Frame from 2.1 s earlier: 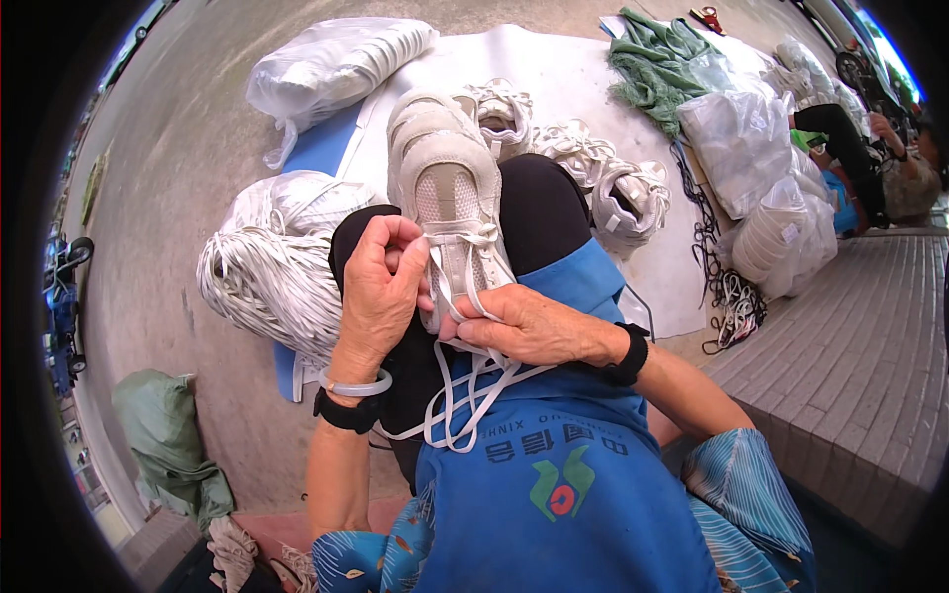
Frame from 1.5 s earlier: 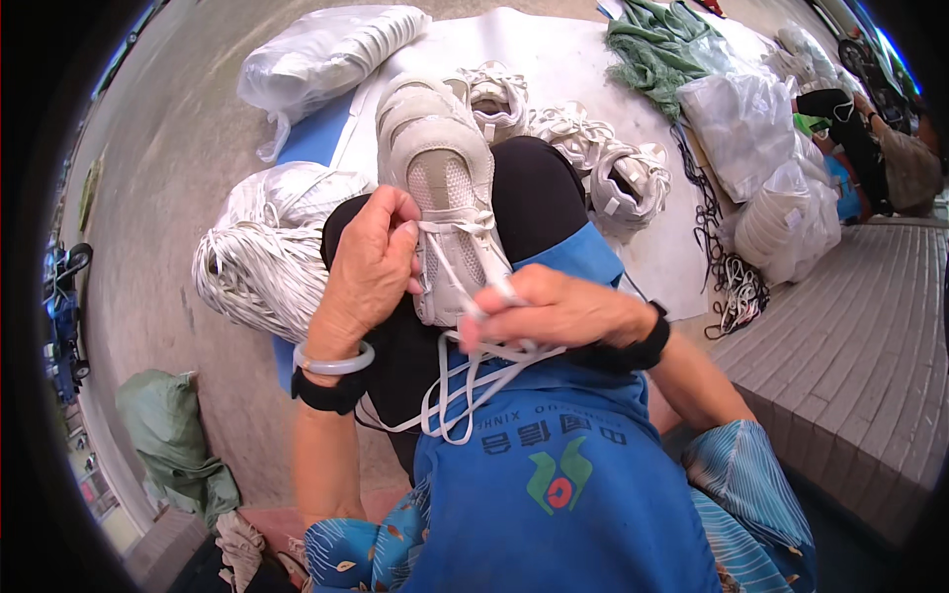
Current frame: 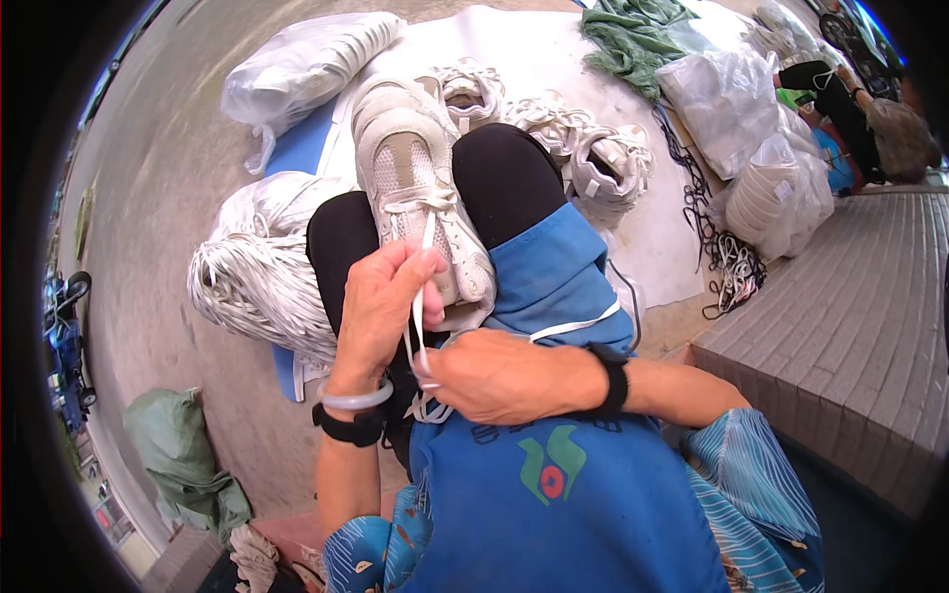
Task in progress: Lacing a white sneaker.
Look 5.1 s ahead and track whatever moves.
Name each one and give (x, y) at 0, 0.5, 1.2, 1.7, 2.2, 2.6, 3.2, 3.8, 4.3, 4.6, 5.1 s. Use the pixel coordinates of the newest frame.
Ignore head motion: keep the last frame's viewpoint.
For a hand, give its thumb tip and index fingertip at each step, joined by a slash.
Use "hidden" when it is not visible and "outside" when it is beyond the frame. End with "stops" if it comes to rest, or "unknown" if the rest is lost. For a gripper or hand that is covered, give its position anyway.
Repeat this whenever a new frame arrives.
white shoelace: (424, 267) (439, 270) (426, 274) (392, 221) (401, 228) (439, 284) (426, 213) (423, 227) (418, 213) stops
left hand: (431, 252)/(443, 272) (454, 316)/(449, 333) (416, 340)/(412, 352) (224, 301)/(253, 307) (209, 346)/(241, 377) (504, 431)/(507, 466) (173, 460)/(177, 460) (186, 401)/(185, 378) (365, 260)/(361, 261) (347, 259)/(343, 253) (350, 277)/(353, 255)
right hand: (432, 397)/(445, 376) (448, 219)/(455, 201) (457, 192)/(467, 193) (616, 145)/(602, 143) (634, 253)/(608, 249) (418, 267)/(396, 291) (603, 176)/(595, 189) (521, 202)/(513, 178) (501, 222)/(482, 211) (555, 220)/(539, 208) (574, 233)/(553, 198)

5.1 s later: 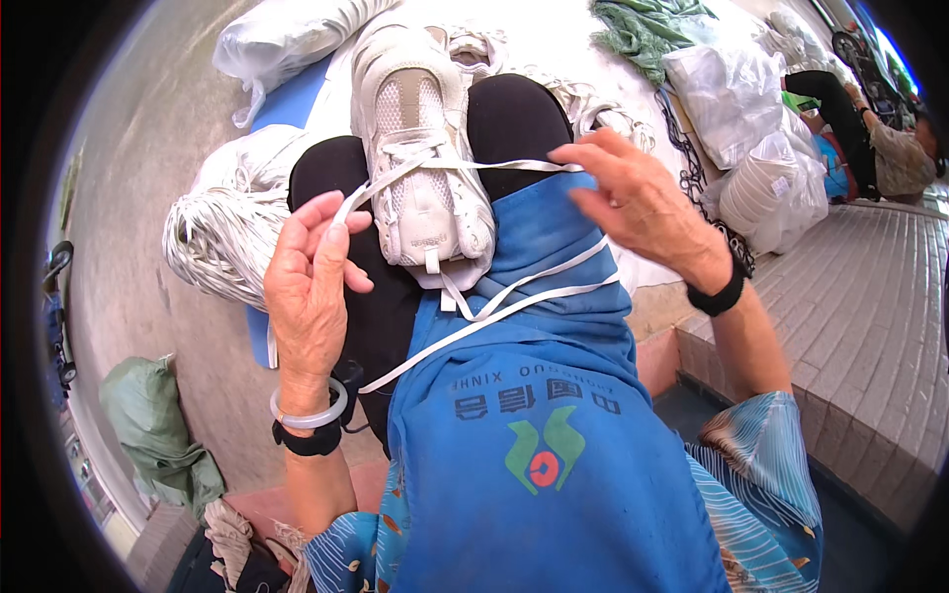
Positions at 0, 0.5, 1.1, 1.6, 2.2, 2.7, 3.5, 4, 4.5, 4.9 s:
left hand: (335, 223)/(340, 200) (363, 252)/(371, 234) (368, 232)/(374, 236) (358, 198)/(362, 197) (358, 175)/(355, 174) (359, 168)/(359, 177) (370, 166)/(363, 165) (391, 210)/(362, 174) (386, 202)/(367, 162) (372, 188)/(370, 163)
right hand: (580, 195)/(562, 156) (555, 146)/(542, 140) (540, 274)/(540, 266) (602, 214)/(597, 198) (535, 254)/(534, 250) (504, 195)/(513, 189) (474, 138)/(479, 139) (470, 144)/(477, 140) (466, 142)/(473, 137) (462, 154)/(473, 149)

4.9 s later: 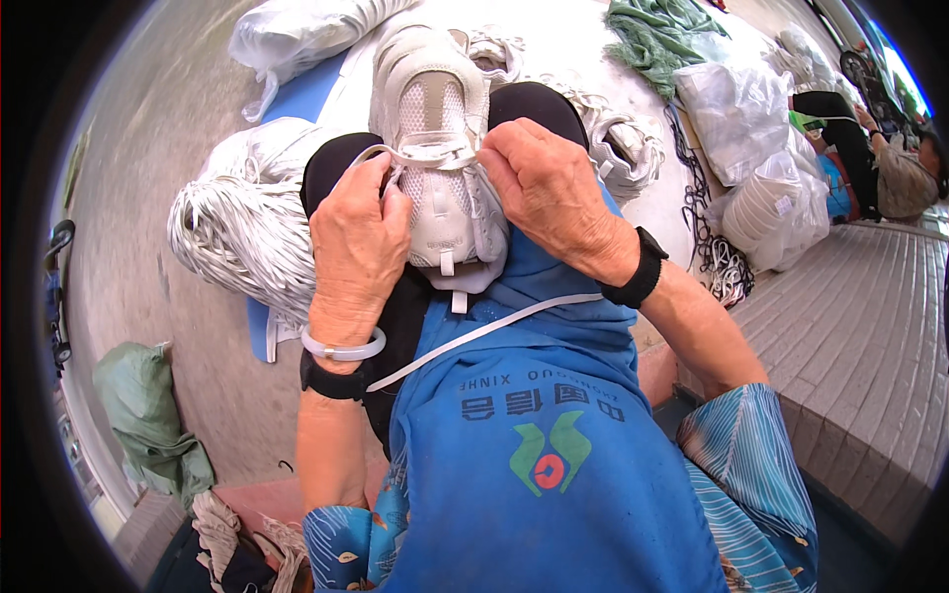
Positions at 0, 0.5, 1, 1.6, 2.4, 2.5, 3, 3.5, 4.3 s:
white shoelace: (436, 159) (432, 157) (430, 142) (439, 142) (420, 147) (416, 144) (405, 144) (453, 173) (467, 181)
left hand: (390, 187)/(388, 161) (386, 184)/(390, 164) (379, 163)/(381, 145) (403, 167)/(418, 148) (403, 168)/(392, 157) (400, 167)/(393, 159) (399, 168)/(390, 161) (446, 181)/(472, 208) (613, 464)/(623, 453)
right hand: (483, 158)/(493, 154) (462, 158)/(479, 154) (474, 184)/(485, 168) (481, 186)/(478, 167) (434, 186)/(440, 175) (432, 186)/(436, 171) (419, 185)/(417, 167) (497, 543)/(499, 524) (526, 251)/(498, 273)

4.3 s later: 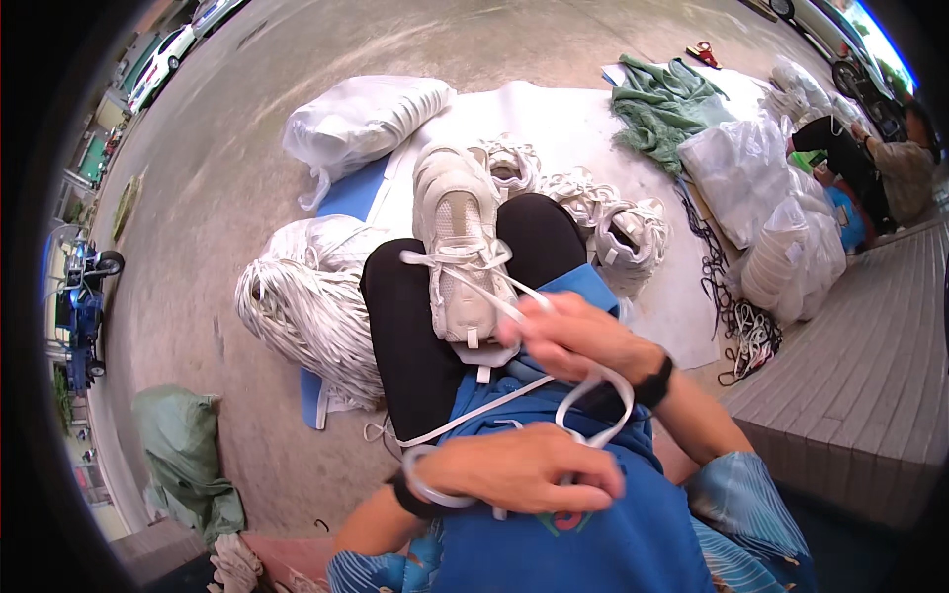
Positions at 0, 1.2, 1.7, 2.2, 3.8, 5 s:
white shoelace: (477, 279) (458, 285) (469, 313) (465, 289) (476, 297) (481, 300)
left hand: (601, 494)/(614, 488) (455, 312)/(474, 342) (502, 358)/(501, 393) (438, 260)/(429, 254) (435, 261)/(430, 269) (494, 371)/(504, 404)
right hand: (524, 327)/(506, 345) (483, 272)/(487, 268) (478, 297)/(490, 326) (480, 311)/(501, 321) (507, 336)/(508, 352) (466, 299)/(442, 311)

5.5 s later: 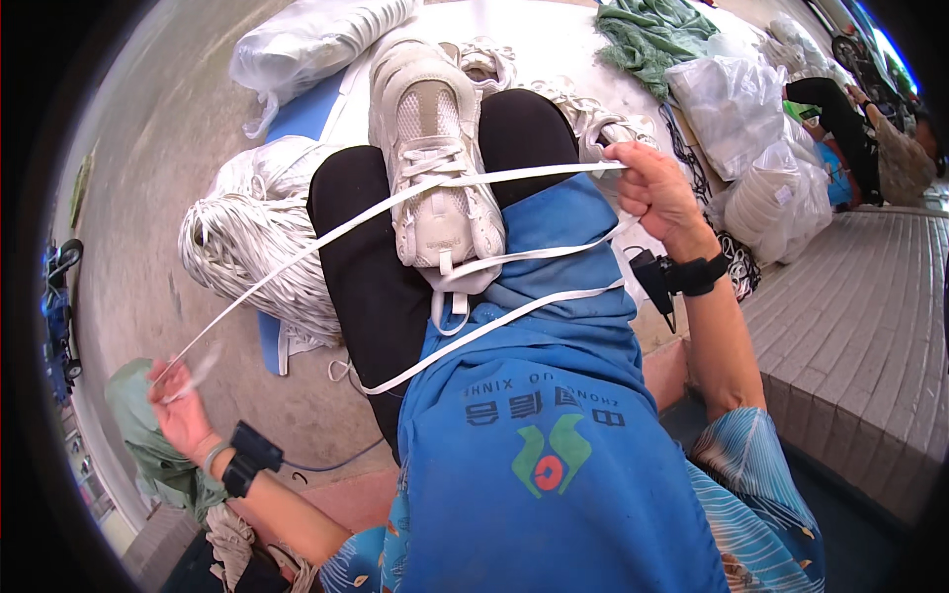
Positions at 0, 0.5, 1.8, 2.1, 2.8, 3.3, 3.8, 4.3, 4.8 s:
white shoelace: (439, 179) (440, 179) (440, 177) (440, 177) (439, 173) (435, 174) (423, 163) (429, 166) (432, 160)
left hand: (151, 397)/(153, 397) (132, 427)/(124, 399) (383, 192)/(388, 192) (387, 184)/(389, 184) (399, 194)/(387, 191) (394, 213)/(388, 190) (373, 187)/(383, 168) (384, 203)/(390, 177) (398, 191)/(405, 175)
right hand: (617, 147)/(608, 153) (655, 117)/(650, 118) (549, 277)/(540, 259) (546, 268)/(542, 259) (487, 168)/(495, 168) (482, 170)/(491, 175) (462, 166)/(474, 170) (459, 215)/(485, 188) (487, 198)/(466, 176)

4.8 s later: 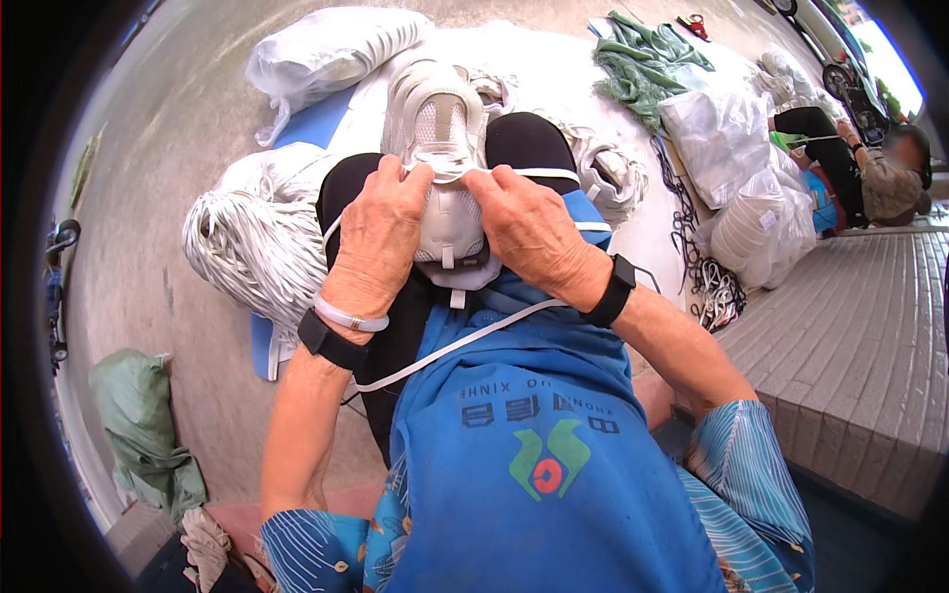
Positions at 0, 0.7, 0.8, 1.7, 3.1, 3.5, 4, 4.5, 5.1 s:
white shoelace: (443, 169) (436, 180) (435, 178) (470, 221) (455, 221) (460, 231) (464, 226) (449, 197) (449, 197)
left hand: (409, 195)/(418, 181) (464, 303)/(450, 296) (510, 336)/(495, 328) (599, 426)/(595, 421) (451, 271)/(445, 266) (492, 298)/(486, 321) (506, 339)/(506, 383) (160, 360)/(165, 348) (146, 348)/(147, 322)
right hand: (491, 208)/(473, 186) (476, 260)/(468, 252) (454, 241)/(452, 242) (503, 227)/(474, 287) (487, 230)/(493, 209) (498, 237)/(495, 241) (447, 227)/(426, 253) (579, 197)/(582, 218) (634, 172)/(635, 171)

